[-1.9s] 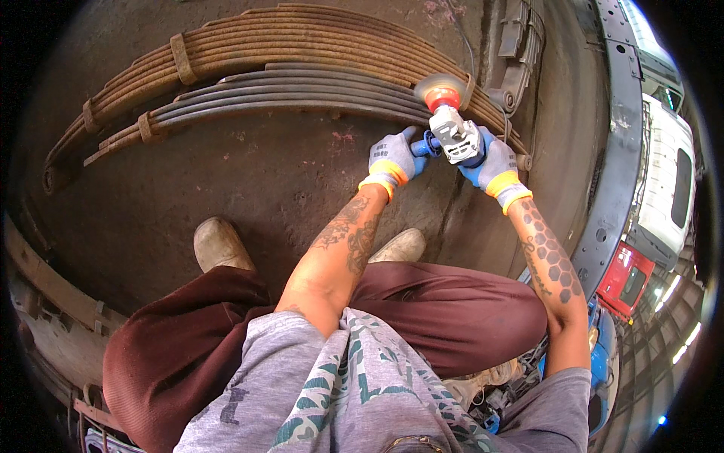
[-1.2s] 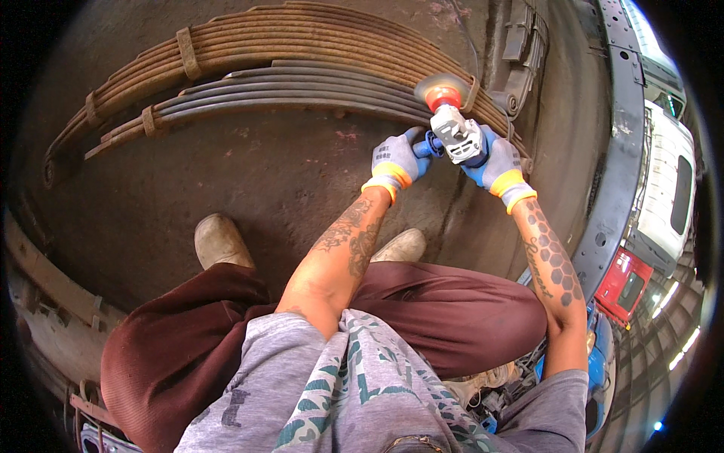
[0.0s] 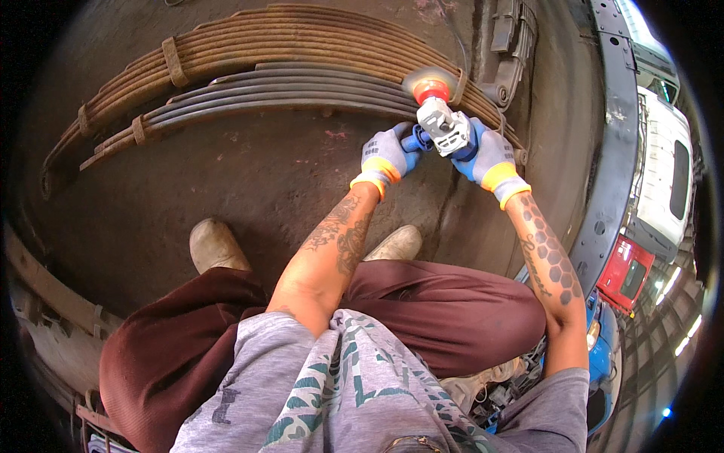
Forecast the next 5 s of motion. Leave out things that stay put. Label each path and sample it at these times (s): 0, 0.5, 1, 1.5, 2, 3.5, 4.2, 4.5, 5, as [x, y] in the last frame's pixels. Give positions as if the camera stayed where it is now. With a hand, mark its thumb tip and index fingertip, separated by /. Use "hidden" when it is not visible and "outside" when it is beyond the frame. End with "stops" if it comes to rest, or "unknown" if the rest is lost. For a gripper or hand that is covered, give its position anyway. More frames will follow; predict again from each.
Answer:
left hand: [416, 151]/[411, 127] [426, 156]/[423, 133] [424, 156]/[426, 133] [414, 157]/[411, 149] [406, 152]/[399, 142] [404, 147]/[395, 136] [406, 147]/[401, 133] [412, 146]/[409, 133] [408, 145]/[397, 134]
right hand: [451, 152]/[463, 126] [468, 150]/[475, 131] [456, 166]/[471, 139] [449, 164]/[463, 144] [436, 162]/[452, 148] [436, 158]/[448, 143] [436, 158]/[447, 145] [438, 159]/[451, 149] [438, 156]/[449, 142]

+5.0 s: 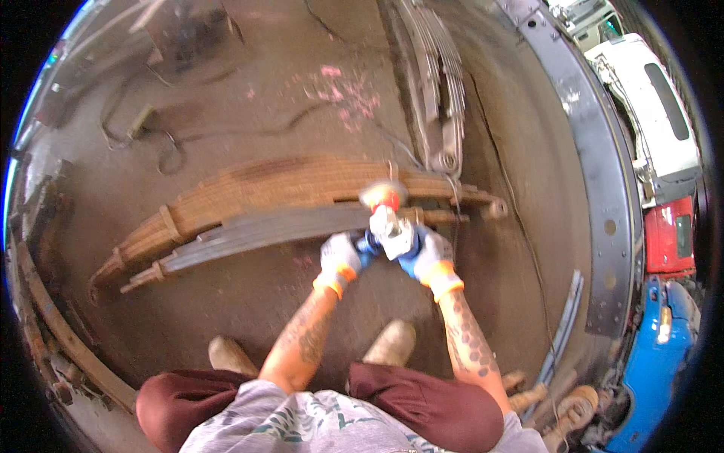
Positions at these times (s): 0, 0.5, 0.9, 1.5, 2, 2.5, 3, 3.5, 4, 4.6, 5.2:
left hand: [372, 247]/[363, 240] [359, 250]/[354, 240] [361, 248]/[354, 240] [364, 247]/[356, 240] [365, 250]/[358, 242] [361, 250]/[356, 242] [366, 244]/[360, 240] [393, 245]/[391, 237] [345, 246]/[344, 230] [306, 248]/[301, 239] [293, 240]/[294, 223]
right hand: [397, 248]/[406, 230] [387, 252]/[395, 235] [389, 249]/[397, 230] [387, 251]/[396, 228] [391, 243]/[396, 222] [386, 249]/[394, 224] [390, 243]/[398, 219] [440, 235]/[435, 222] [380, 243]/[387, 221] [345, 249]/[352, 226] [330, 252]/[344, 228]

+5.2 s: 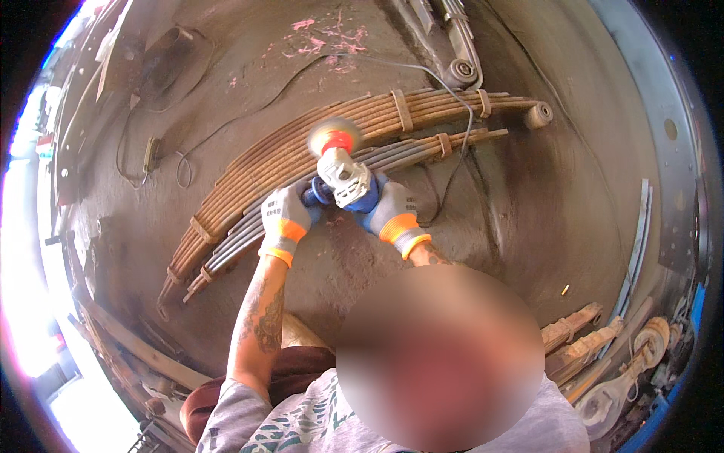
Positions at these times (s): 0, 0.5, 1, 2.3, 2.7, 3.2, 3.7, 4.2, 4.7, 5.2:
left hand: [316, 203]/[313, 186] [336, 204]/[327, 192] [327, 201]/[320, 197] [357, 190]/[354, 188] [353, 185]/[348, 180] [364, 181]/[359, 175] [371, 185]/[367, 179] [370, 184]/[366, 180] [386, 172]/[385, 171] [387, 177]/[382, 175]
right hand: [354, 205]/[364, 176] [371, 201]/[377, 175] [363, 198]/[369, 170] [401, 189]/[408, 155] [398, 182]/[405, 152] [407, 186]/[415, 157] [415, 183]/[422, 165] [414, 189]/[424, 164] [434, 176]/[443, 157] [430, 182]/[438, 149]

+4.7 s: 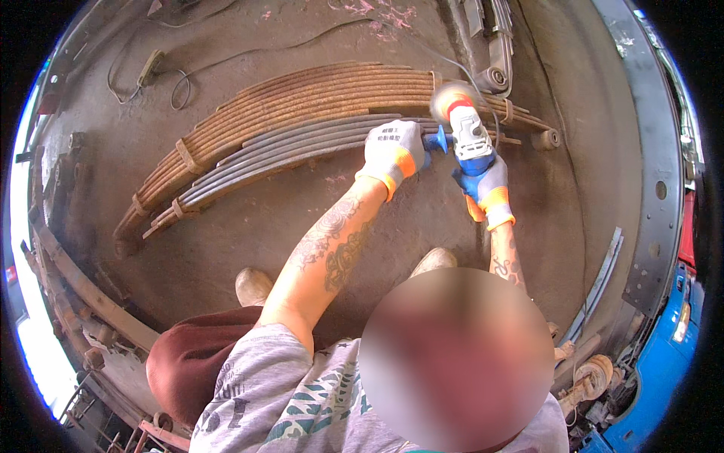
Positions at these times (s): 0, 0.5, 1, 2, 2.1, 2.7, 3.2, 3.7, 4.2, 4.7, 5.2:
left hand: [413, 145]/[409, 144] [412, 150]/[405, 147] [399, 157]/[393, 153] [415, 155]/[407, 154] [416, 155]/[409, 155] [393, 162]/[394, 152] [416, 156]/[416, 150] [399, 168]/[394, 159] [370, 160]/[358, 158] [370, 149]/[355, 142] [344, 149]/[326, 139]
right hand: [454, 164]/[465, 150] [448, 169]/[462, 141] [437, 169]/[451, 141] [452, 168]/[463, 144] [451, 163]/[460, 142] [436, 156]/[438, 142] [451, 162]/[461, 141] [433, 168]/[438, 157] [404, 183]/[418, 161] [426, 174]/[436, 161] [409, 177]/[413, 166]

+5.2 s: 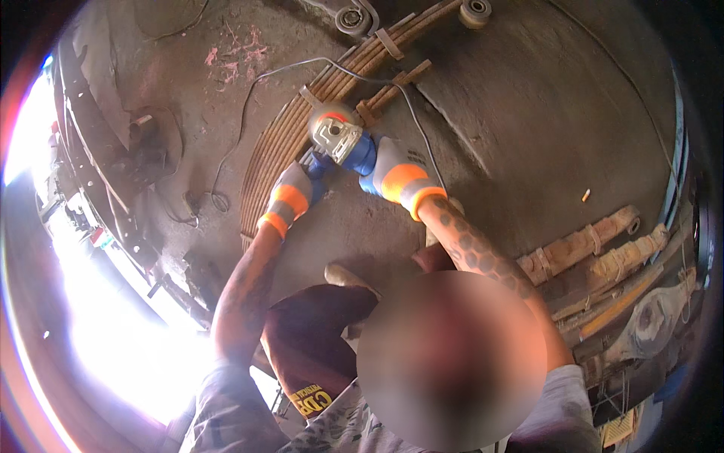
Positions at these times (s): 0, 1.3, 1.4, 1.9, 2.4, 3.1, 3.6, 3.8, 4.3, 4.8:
dark gray power cord: [257, 79] [257, 79] [257, 79] [257, 79] [297, 69] [277, 156] [261, 238] [224, 187] stops
left hand: [317, 180]/[304, 180] [325, 186]/[314, 184] [331, 185]/[318, 184] [338, 200]/[328, 202] [295, 77]/[298, 57] [290, 176]/[293, 167] [339, 284]/[341, 280] [270, 208]/[271, 198] [313, 179]/[308, 171] [323, 173]/[306, 171]
right hand: [368, 170]/[369, 152] [373, 185]/[389, 164] [377, 188]/[394, 167] [381, 196]/[385, 170] [411, 208]/[402, 180] [435, 254]/[447, 220] [391, 218]/[409, 207] [365, 224]/[386, 205] [342, 200]/[361, 182] [337, 187]/[347, 177]

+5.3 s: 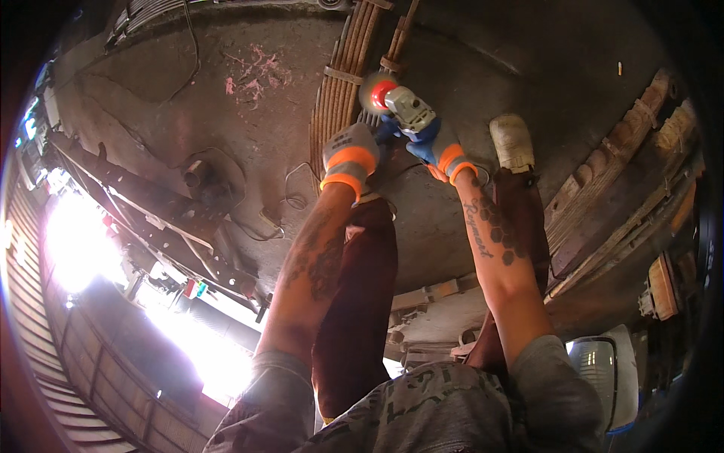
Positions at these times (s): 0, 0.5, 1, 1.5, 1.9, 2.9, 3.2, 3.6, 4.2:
left hand: [377, 138]/[368, 136] [371, 130]/[360, 125] [365, 118]/[350, 114] [368, 129]/[357, 128] [365, 129]/[353, 126] [346, 110]/[336, 108] [344, 114]/[339, 111] [351, 111]/[342, 110] [356, 103]/[344, 104]
right hand: [409, 140]/[416, 123] [413, 135]/[426, 115] [406, 125]/[419, 110] [410, 132]/[421, 110] [399, 133]/[409, 115] [383, 113]/[392, 95] [383, 121]/[395, 102] [384, 116]/[398, 96] [385, 110]/[400, 86]

